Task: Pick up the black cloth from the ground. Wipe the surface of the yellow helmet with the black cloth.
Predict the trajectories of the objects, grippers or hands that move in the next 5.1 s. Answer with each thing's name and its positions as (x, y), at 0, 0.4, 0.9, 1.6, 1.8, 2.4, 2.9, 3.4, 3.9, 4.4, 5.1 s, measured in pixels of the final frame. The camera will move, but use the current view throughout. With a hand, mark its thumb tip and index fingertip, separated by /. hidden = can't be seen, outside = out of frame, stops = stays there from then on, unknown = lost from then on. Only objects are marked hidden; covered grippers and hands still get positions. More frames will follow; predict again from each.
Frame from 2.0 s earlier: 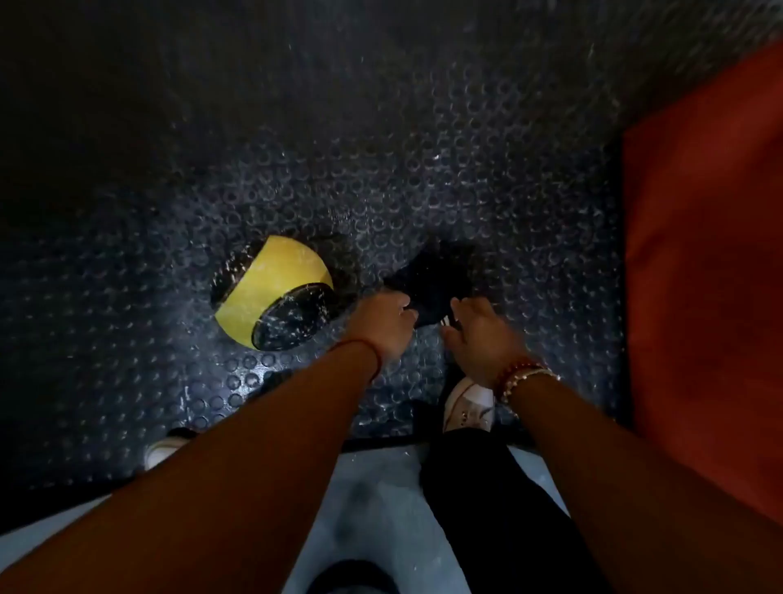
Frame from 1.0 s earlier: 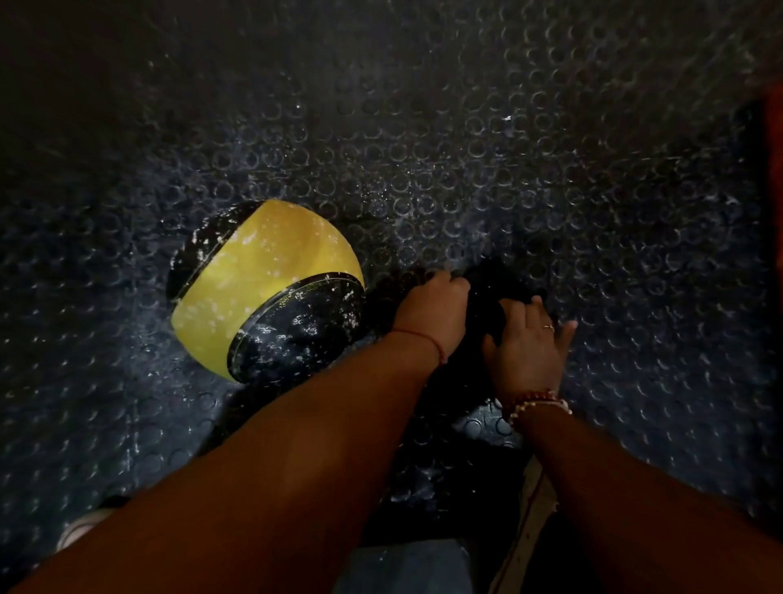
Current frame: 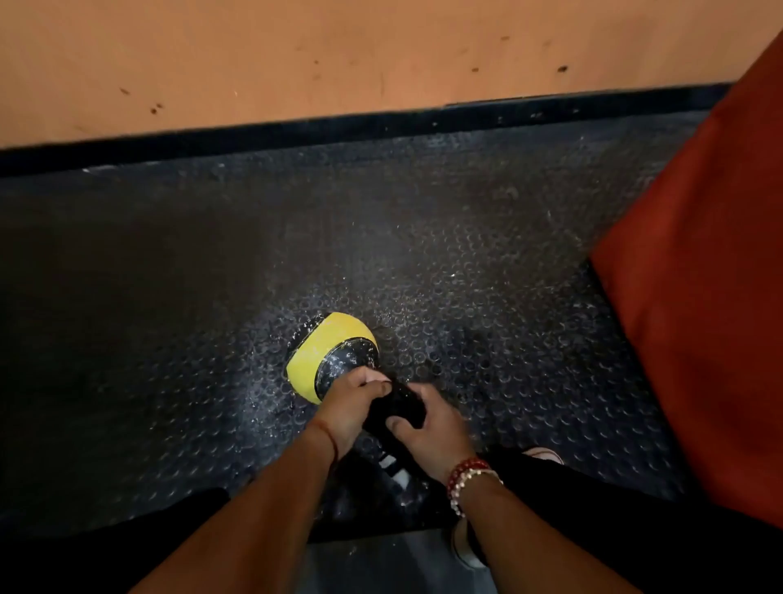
black cloth: (394, 419) (371, 426) (412, 377) (365, 335) (369, 348) (366, 339) (371, 356) (372, 356) (362, 331) (362, 335) (355, 331)
left hand: (384, 391)/(387, 390) (360, 396)/(367, 395) (305, 333)/(301, 325) (326, 329)/(302, 321) (325, 332)/(302, 321) (320, 340)/(298, 325) (321, 343)/(302, 324) (321, 343)/(302, 324) (320, 341)/(302, 323) (318, 334)/(298, 321) (312, 331)/(293, 321)
right hand: (390, 420)/(400, 391) (377, 424)/(370, 419) (414, 376)/(416, 376) (368, 339)/(370, 327) (377, 343)/(371, 345) (368, 343)/(366, 328) (373, 347)/(365, 351) (376, 345)/(372, 347) (363, 334)/(362, 332) (359, 337)/(362, 334) (353, 331)/(356, 327)

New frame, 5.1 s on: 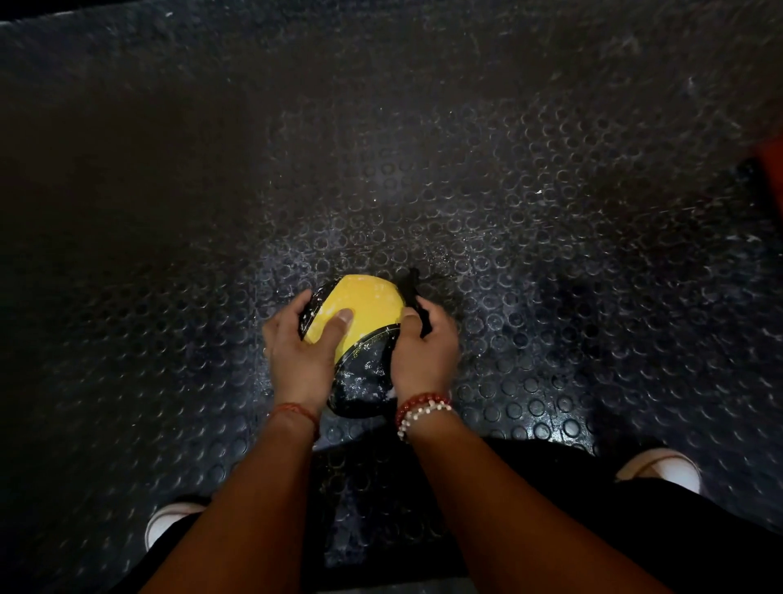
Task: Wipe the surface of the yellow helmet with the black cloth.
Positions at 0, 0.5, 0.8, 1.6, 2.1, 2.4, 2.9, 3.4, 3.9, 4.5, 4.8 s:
black cloth: (412, 300) (433, 342) (418, 293) (425, 336) (408, 291) (422, 332) (410, 291) (371, 278) (371, 284) (402, 277) (374, 269)
left hand: (345, 308)/(310, 287) (340, 304)/(309, 287) (336, 303)/(305, 288) (320, 302)/(293, 293) (311, 305)/(288, 294) (309, 300)/(288, 291) (308, 299)/(286, 297) (321, 297)/(293, 293) (324, 297)/(308, 287) (342, 302)/(328, 286) (346, 310)/(332, 291)
right hand: (411, 305)/(413, 294) (431, 333)/(431, 332) (422, 300)/(417, 299) (424, 333)/(416, 332) (412, 302)/(410, 296) (424, 335)/(417, 336) (419, 298)/(411, 298) (382, 288)/(380, 276) (374, 290)/(373, 277) (402, 278)/(396, 284) (383, 266)/(378, 275)

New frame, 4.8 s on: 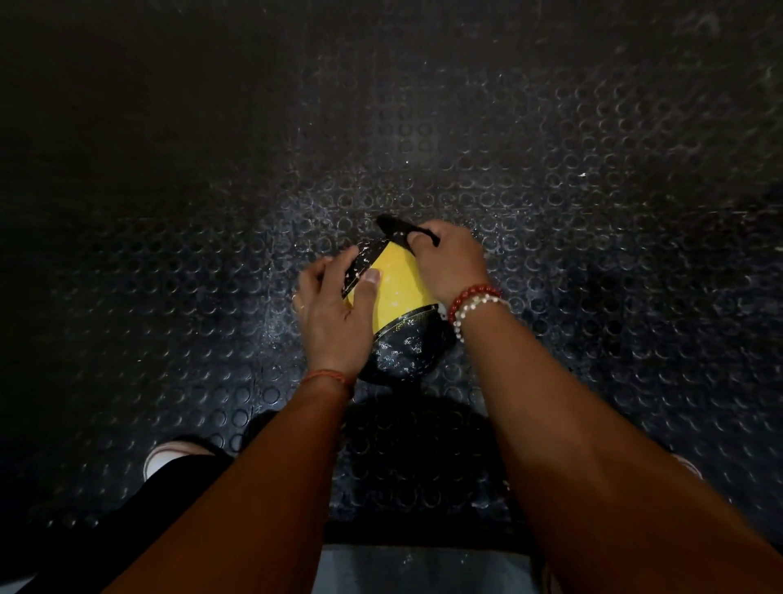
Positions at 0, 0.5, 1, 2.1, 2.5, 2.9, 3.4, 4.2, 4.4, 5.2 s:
black cloth: (404, 231) (392, 233) (431, 256) (399, 264) (388, 261) (402, 287) (356, 249) (379, 254) (420, 303) (412, 293)
yellow and black helmet: (395, 310) (391, 312) (392, 316) (343, 325) (337, 330) (337, 333) (344, 334) stops
left hand: (370, 270)/(356, 249) (367, 273)/(358, 249) (351, 269)/(361, 245) (300, 272)/(296, 269) (298, 278)/(293, 274) (295, 285)/(290, 276) (306, 285)/(306, 275) (313, 278)/(318, 267) (308, 275)/(314, 266) (293, 276)/(300, 269)
right hand: (414, 228)/(406, 239) (406, 230)/(397, 241) (439, 253)/(428, 263) (404, 272)/(397, 271) (387, 266)/(376, 271) (400, 283)/(395, 287) (359, 245)/(352, 255) (383, 252)/(374, 258) (418, 292)/(413, 295) (413, 291)/(413, 286)

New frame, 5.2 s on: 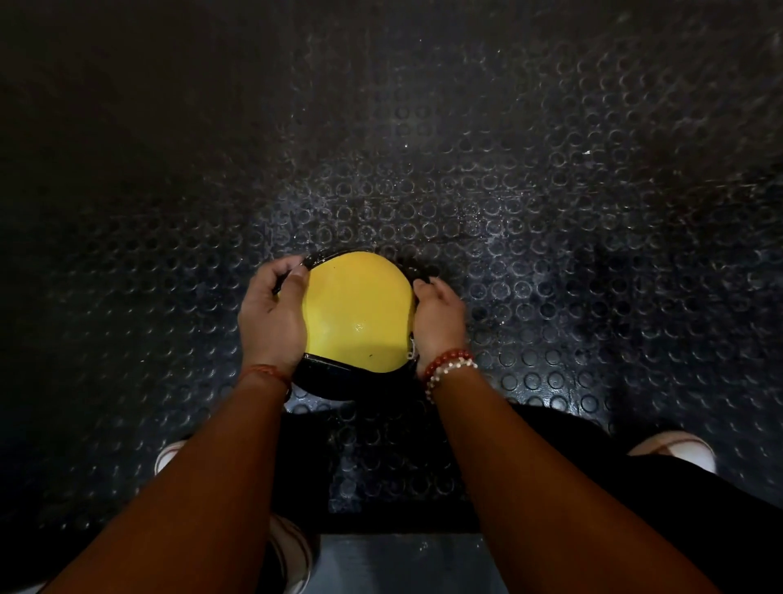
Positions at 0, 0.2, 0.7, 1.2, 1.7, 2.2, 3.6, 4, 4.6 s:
black cloth: (418, 282) (388, 248) (408, 304) (401, 334) (408, 262) (427, 264) (411, 260) (431, 261) (426, 249)
yellow and black helmet: (355, 323) (351, 324) (336, 321) (329, 321) (339, 310) (357, 294) stops
left hand: (296, 269)/(303, 261) (298, 271)/(304, 263) (261, 274)/(275, 262) (248, 280)/(266, 267) (264, 271)/(277, 266) (280, 245)/(294, 235) (280, 260)/(279, 254) (286, 252)/(290, 250) (284, 239)/(291, 245)
right hand: (420, 279)/(418, 274) (397, 258)/(389, 253) (411, 300)/(416, 297) (401, 317)/(404, 320) (414, 274)/(418, 268) (428, 281)/(428, 269) (396, 294)/(409, 266) (433, 270)/(426, 267) (429, 261)/(428, 254)

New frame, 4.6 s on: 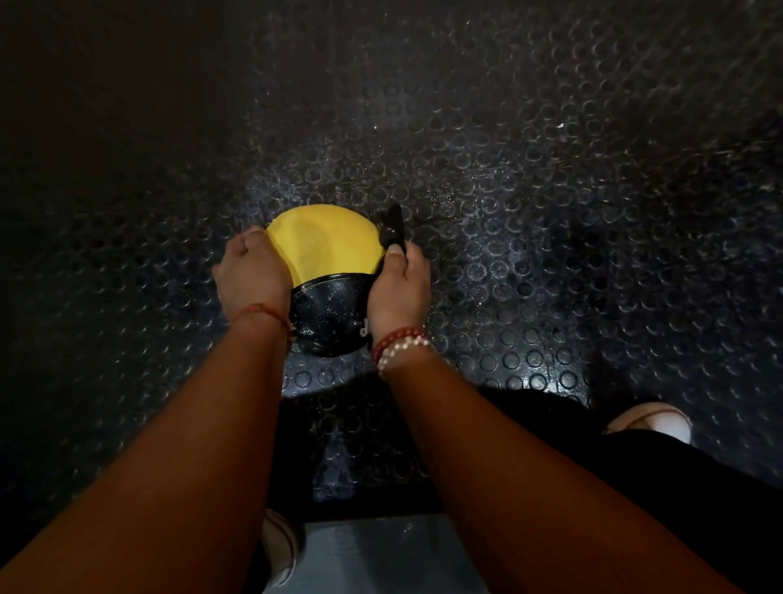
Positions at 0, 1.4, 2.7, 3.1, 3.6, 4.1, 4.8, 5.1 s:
black cloth: (393, 233) (404, 286) (399, 218) (382, 203) (356, 211) (350, 216) (358, 219) (386, 200)
yellow and black helmet: (328, 279) (334, 284) (352, 278) (349, 280) (347, 279) (342, 280) (354, 280) (364, 277)
left hand: (245, 229)/(256, 235) (246, 233)/(269, 270) (304, 214)/(286, 217) (294, 225)/(298, 220) (285, 228)/(294, 224) (293, 221)/(296, 219) (298, 225)/(300, 220) (301, 225)/(303, 220)
right hand: (395, 244)/(397, 238) (400, 251)/(404, 272) (389, 226)/(393, 216) (383, 200)/(374, 215) (356, 216)/(353, 204) (346, 245)/(346, 219) (361, 240)/(357, 217) (394, 202)/(385, 208)

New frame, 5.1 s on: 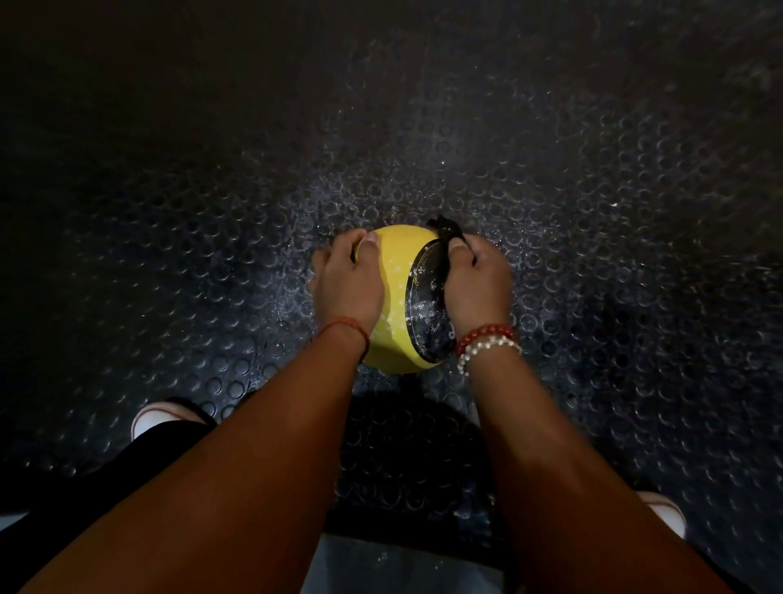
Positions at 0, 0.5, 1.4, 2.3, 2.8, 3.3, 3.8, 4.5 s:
black cloth: (449, 233) (442, 230) (449, 240) (437, 241) (467, 269) (456, 317) (466, 276) (457, 296)
yellow and black helmet: (409, 298) (408, 297) (399, 298) (391, 299) stops
left hand: (366, 235)/(366, 230) (371, 232)/(369, 231) (382, 229)/(363, 233) (370, 240)/(359, 240) (368, 234)/(361, 236) (346, 242)/(351, 247) (344, 241)/(347, 245) (337, 239)/(346, 252)
right hand: (458, 237)/(444, 239) (449, 231)/(439, 233) (447, 252)/(447, 239) (445, 244)/(435, 237) (465, 284)/(467, 271) (466, 312)/(454, 312) (471, 286)/(469, 283) (461, 287)/(453, 286)

